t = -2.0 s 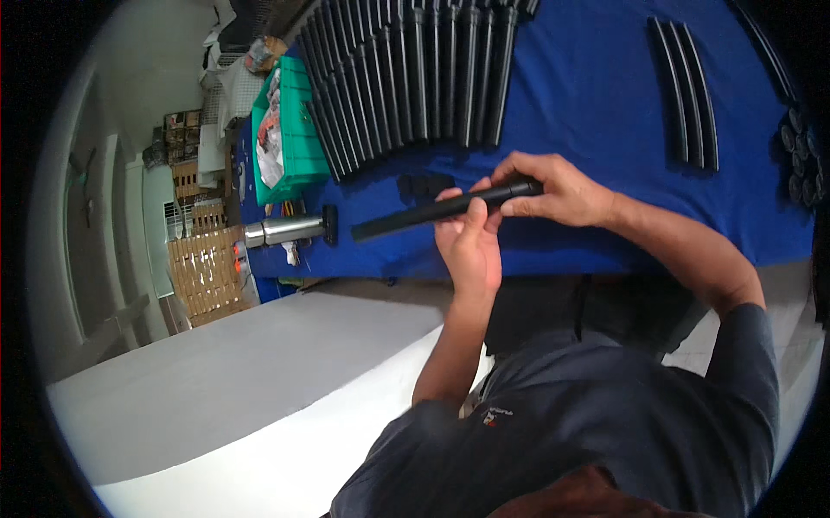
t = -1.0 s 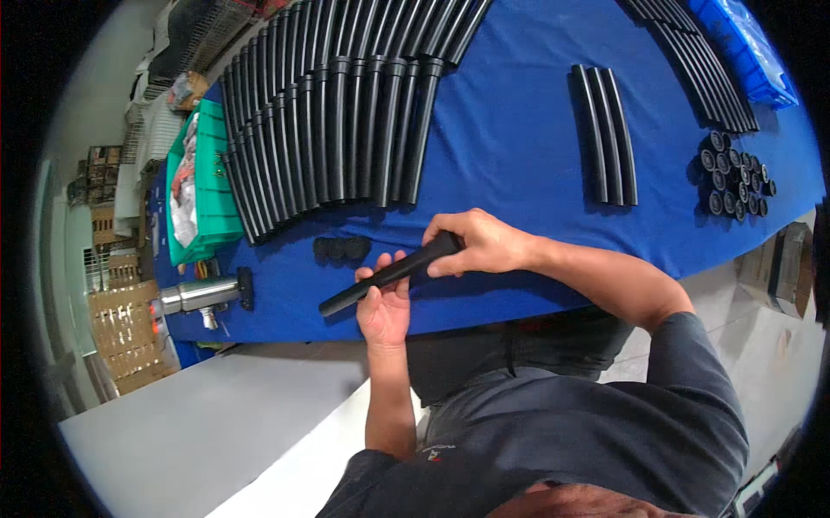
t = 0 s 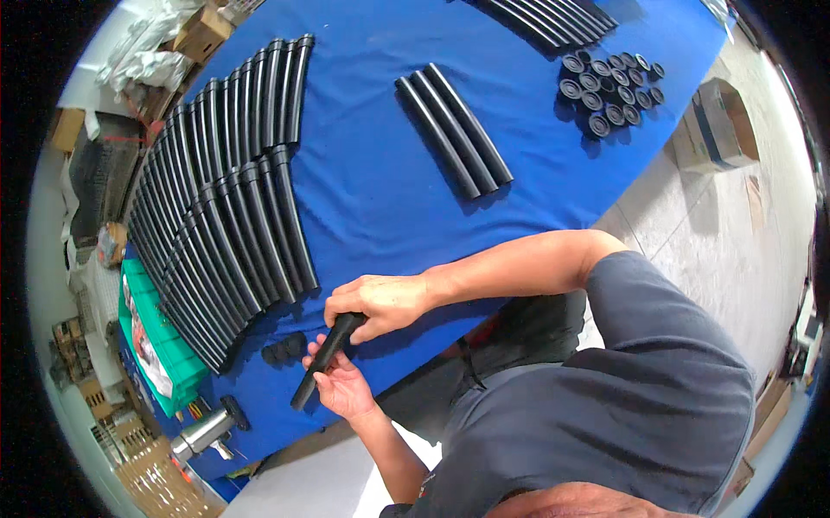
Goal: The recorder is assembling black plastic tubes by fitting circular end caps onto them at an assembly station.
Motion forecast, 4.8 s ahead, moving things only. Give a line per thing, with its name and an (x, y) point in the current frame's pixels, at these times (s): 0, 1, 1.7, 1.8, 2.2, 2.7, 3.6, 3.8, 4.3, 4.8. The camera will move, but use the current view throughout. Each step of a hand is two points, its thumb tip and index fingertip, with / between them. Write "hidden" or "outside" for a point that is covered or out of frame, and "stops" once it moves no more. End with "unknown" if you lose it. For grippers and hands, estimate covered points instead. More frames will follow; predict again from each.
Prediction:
left hand: (316, 377)/(305, 357) (314, 375)/(307, 353) (319, 366)/(315, 346) (318, 366)/(315, 347) (320, 365)/(317, 346) (322, 360)/(317, 343) stops
right hand: (356, 341)/(335, 318) (356, 341)/(342, 322) (369, 337)/(352, 319) (376, 334)/(356, 318) (367, 335)/(357, 318) (365, 330)/(355, 311) (368, 329)/(360, 312) (366, 332)/(354, 312) (369, 333)/(353, 311) (362, 328)/(350, 309)

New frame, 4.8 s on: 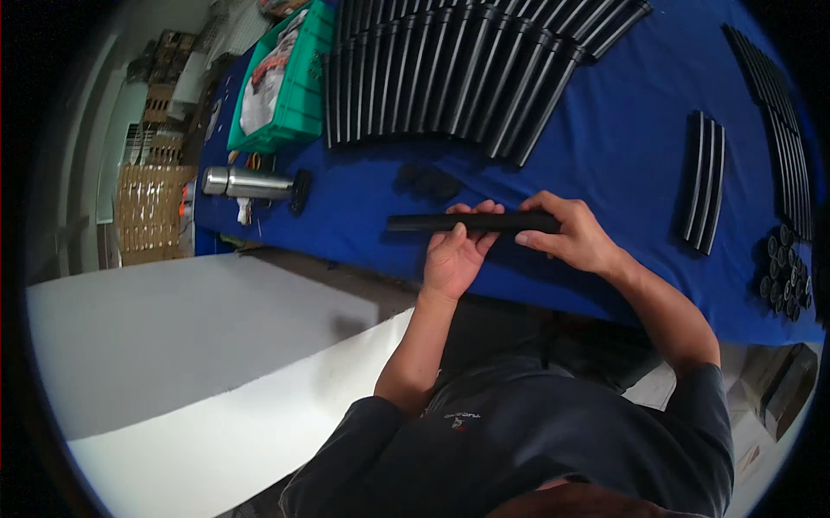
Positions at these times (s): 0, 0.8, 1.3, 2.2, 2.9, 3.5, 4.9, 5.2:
black plastic tube with end cap: (473, 223) (477, 218) (477, 220) (480, 215) (489, 38) outside outside outside
black plastic tube: (696, 176) (696, 176) (696, 176) (696, 176) (696, 176) (696, 176) (695, 174) (671, 160)
left hand: (461, 225)/(467, 206) (443, 222)/(455, 204) (434, 219)/(454, 203) (379, 221)/(391, 206) (463, 83)/(452, 61) outside (684, 178)/(693, 171) (670, 181)/(665, 162)
right hand: (527, 232)/(529, 209) (516, 239)/(518, 213) (514, 237)/(517, 214) (522, 224)/(518, 212) (525, 210)/(517, 175) (522, 212)/(511, 189) (511, 224)/(503, 206) (513, 227)/(502, 206)

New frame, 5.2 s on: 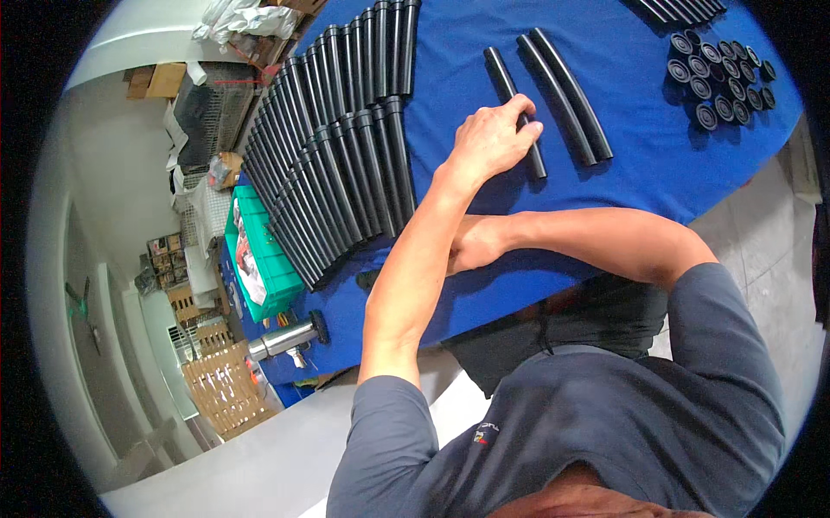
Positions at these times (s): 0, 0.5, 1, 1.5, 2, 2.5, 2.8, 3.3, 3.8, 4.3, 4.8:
black plastic tube: (517, 111) (384, 140) (436, 268) (435, 266) (435, 266) (435, 266) (439, 260) (446, 250) (423, 281) (466, 322) (428, 296)
round black end cap: (362, 282) (362, 282) (362, 282) (362, 282) (352, 284) (445, 140) (504, 141) stops
left hand: (537, 126)/(525, 112) (412, 171)/(363, 125) (433, 295)/(422, 276) (368, 294)/(353, 270) (363, 281)/(341, 272) (452, 148)/(439, 121) (506, 155)/(496, 124) (437, 266)/(423, 252) (429, 303)/(417, 280) (474, 341)/(474, 315) (409, 318)/(417, 302)
right hand: (441, 275)/(425, 265) (430, 226)/(430, 233) (429, 180)/(428, 181) (430, 182)/(430, 182) (431, 179)/(430, 178) (438, 225)/(432, 209) (438, 229)/(417, 219) (437, 188)/(434, 184) (446, 252)/(429, 254) (488, 322)/(456, 330) (466, 303)/(422, 284)

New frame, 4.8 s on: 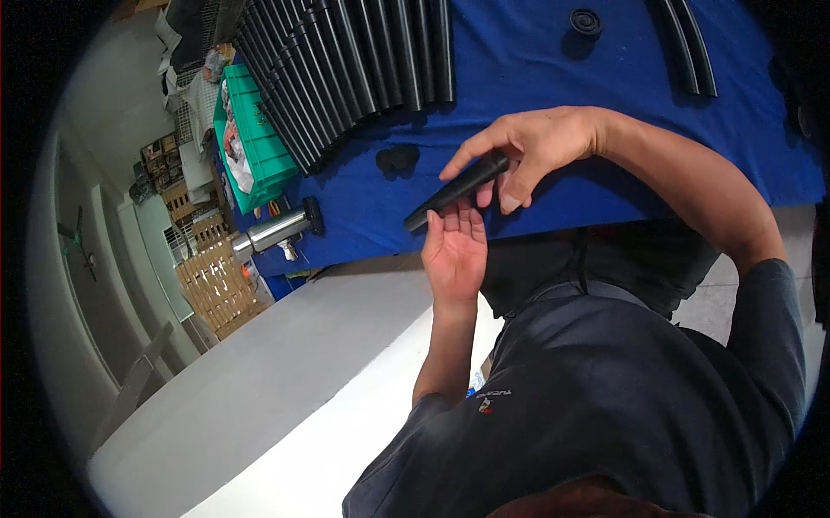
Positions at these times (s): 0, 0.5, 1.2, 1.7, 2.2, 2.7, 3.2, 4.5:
black plastic tube: (455, 190) (464, 185) (481, 210) (480, 208) (475, 201) (467, 191) (414, 206) (457, 188)
left hand: (425, 213)/(437, 195) (464, 200)/(441, 183) (470, 229)/(469, 202) (479, 232)/(462, 206) (461, 214)/(458, 191) (461, 210)/(453, 188) (439, 217)/(435, 191) (452, 205)/(438, 193)
right hand: (507, 209)/(450, 175) (498, 191)/(453, 183) (515, 213)/(471, 213) (519, 215)/(466, 216) (514, 210)/(464, 209) (501, 197)/(458, 193) (501, 197)/(448, 171) (497, 193)/(457, 179)

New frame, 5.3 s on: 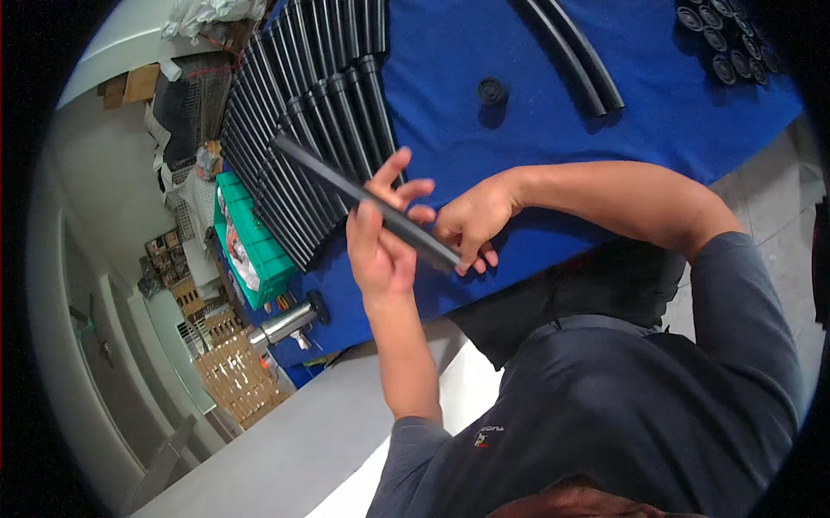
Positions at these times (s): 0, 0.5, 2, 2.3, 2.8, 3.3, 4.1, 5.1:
black plastic tube: (368, 203) (439, 95) (388, 263) (393, 264) (396, 271) (393, 270) (413, 257) (408, 260)
round black end cap: (492, 92) (492, 92) (423, 186) (423, 210) (436, 221) (433, 228) (445, 216) (426, 230)
left hand: (360, 203)/(397, 194) (432, 85)/(455, 101) (393, 265)/(389, 246) (410, 254)/(390, 245) (416, 249)/(401, 238) (416, 247)/(407, 238) (407, 273)/(396, 256) (406, 277)/(397, 259)
right hand: (462, 274)/(446, 266) (457, 274)/(437, 268) (430, 203)/(422, 183) (446, 219)/(429, 199) (452, 228)/(435, 211) (448, 234)/(428, 217) (450, 231)/(438, 216) (441, 237)/(432, 220)

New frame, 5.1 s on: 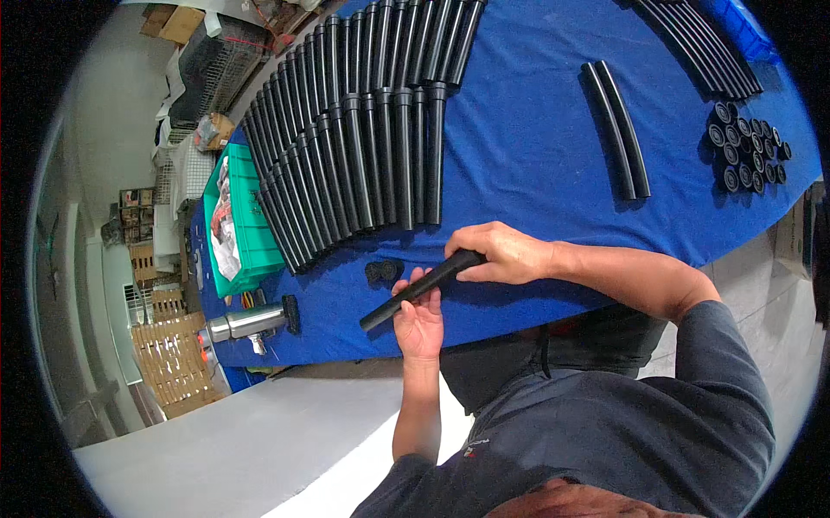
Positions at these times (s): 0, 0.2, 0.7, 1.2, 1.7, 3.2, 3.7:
left hand: (407, 305)/(401, 284) (405, 308)/(397, 287) (401, 309)/(394, 289) (389, 309)/(392, 287) (392, 306)/(393, 284) unknown

